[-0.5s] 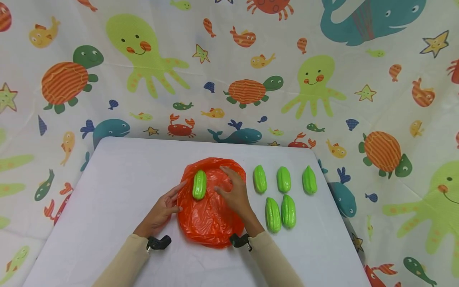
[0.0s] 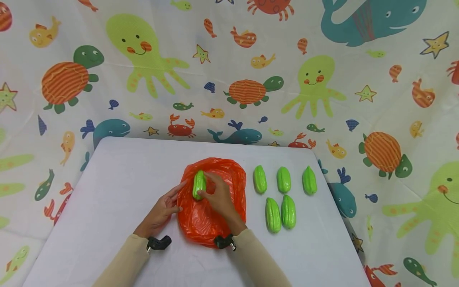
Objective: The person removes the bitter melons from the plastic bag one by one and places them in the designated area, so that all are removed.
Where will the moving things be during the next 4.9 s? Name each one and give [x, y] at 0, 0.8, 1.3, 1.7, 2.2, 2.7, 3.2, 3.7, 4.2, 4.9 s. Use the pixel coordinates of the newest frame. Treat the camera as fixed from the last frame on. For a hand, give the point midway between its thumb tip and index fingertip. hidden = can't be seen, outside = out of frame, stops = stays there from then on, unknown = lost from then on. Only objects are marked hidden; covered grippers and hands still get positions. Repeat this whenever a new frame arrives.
green bitter melon: [199, 185] [198, 184] [201, 186] [207, 187] [208, 186] [223, 183] [246, 183] [266, 185] [287, 193] [310, 204]
right hand: [196, 182] [191, 185] [194, 186] [200, 188] [201, 188] [217, 187] [240, 187] [262, 190] [284, 196] [308, 208]

